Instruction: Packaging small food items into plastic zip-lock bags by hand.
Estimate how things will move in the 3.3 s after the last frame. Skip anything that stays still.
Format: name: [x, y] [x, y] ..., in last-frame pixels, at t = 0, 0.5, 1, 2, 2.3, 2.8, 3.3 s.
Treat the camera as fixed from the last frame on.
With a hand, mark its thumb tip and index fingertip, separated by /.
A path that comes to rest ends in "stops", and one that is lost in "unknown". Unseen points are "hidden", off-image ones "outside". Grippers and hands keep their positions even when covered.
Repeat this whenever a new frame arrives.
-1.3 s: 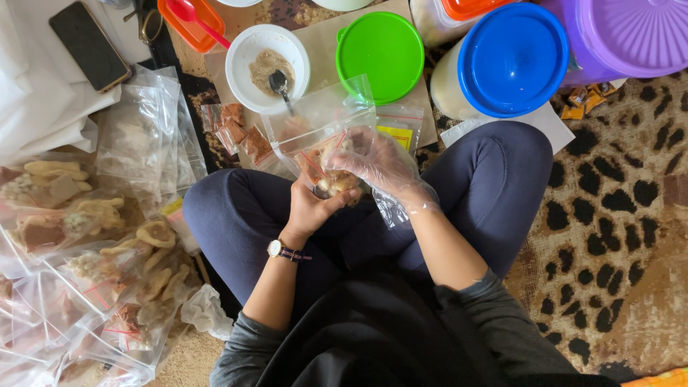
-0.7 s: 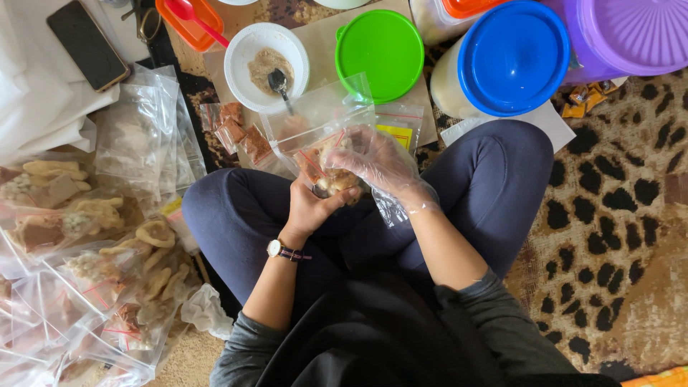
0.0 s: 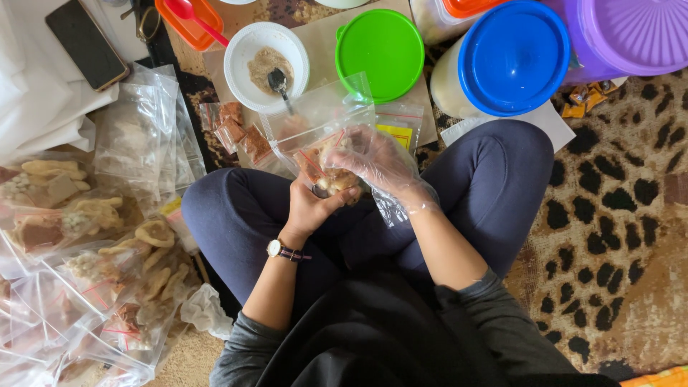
left hand: [356, 187]/[331, 174] [357, 188]/[330, 171] [357, 188]/[330, 170] [359, 184]/[330, 160] [356, 185]/[329, 164] [357, 184]/[330, 162] [356, 185]/[331, 168]

